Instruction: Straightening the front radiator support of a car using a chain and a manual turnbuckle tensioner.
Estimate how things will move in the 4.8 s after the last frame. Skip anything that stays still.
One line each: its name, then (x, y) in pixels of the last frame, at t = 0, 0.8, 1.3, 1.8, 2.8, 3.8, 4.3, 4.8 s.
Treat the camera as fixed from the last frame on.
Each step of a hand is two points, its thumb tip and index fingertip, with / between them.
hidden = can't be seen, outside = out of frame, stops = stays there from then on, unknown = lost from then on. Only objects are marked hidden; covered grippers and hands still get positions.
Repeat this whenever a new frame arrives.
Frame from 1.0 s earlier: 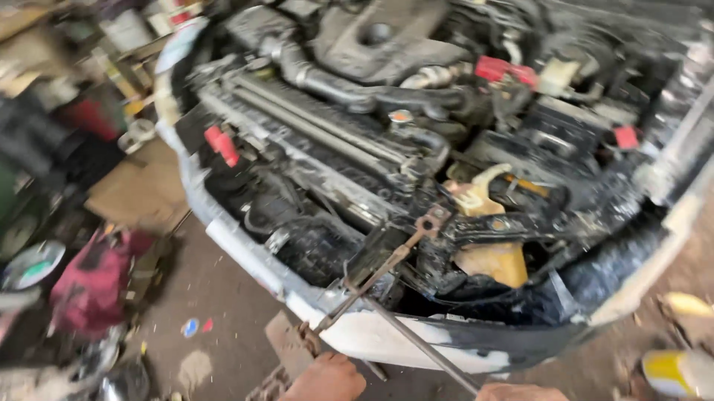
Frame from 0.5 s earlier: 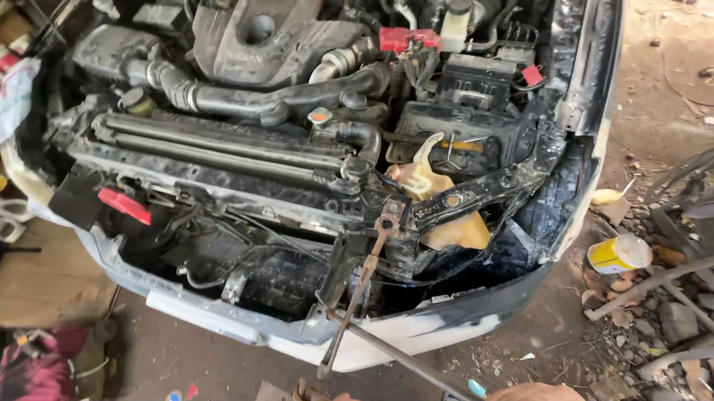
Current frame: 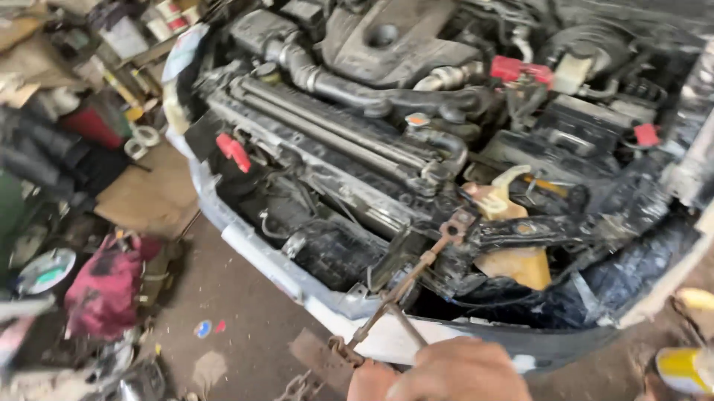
long steel rod: (411, 331) (273, 190) (287, 202) (305, 249) (363, 289) (409, 344) (446, 372) hidden
rusty turnbuckle: (404, 285) (371, 310) (385, 316) (407, 280) (397, 294) (377, 289) (395, 303) hidden
flat rusty metal bar: hidden (328, 350) (339, 363) (333, 360) (296, 351) (300, 367) (289, 359) (286, 360)
right hand: (431, 379)/(431, 375) (261, 194)/(263, 169) (289, 210)/(293, 194) (312, 267)/(316, 251) (413, 332)/(419, 316) (463, 395)/outside (392, 93)/(378, 87) unknown

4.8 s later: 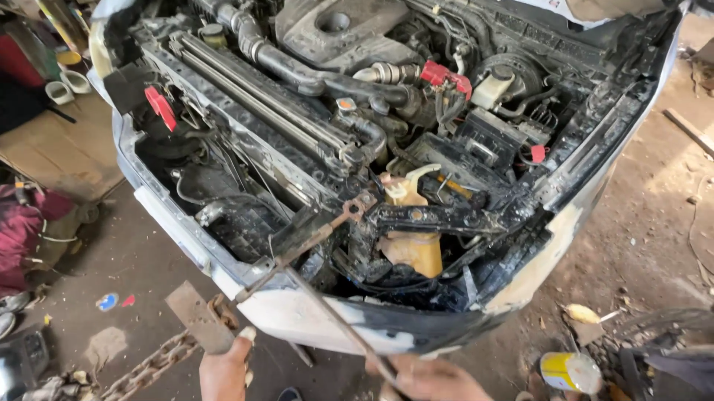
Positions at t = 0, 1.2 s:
flat rusty metal bar: (201, 319) (224, 323)

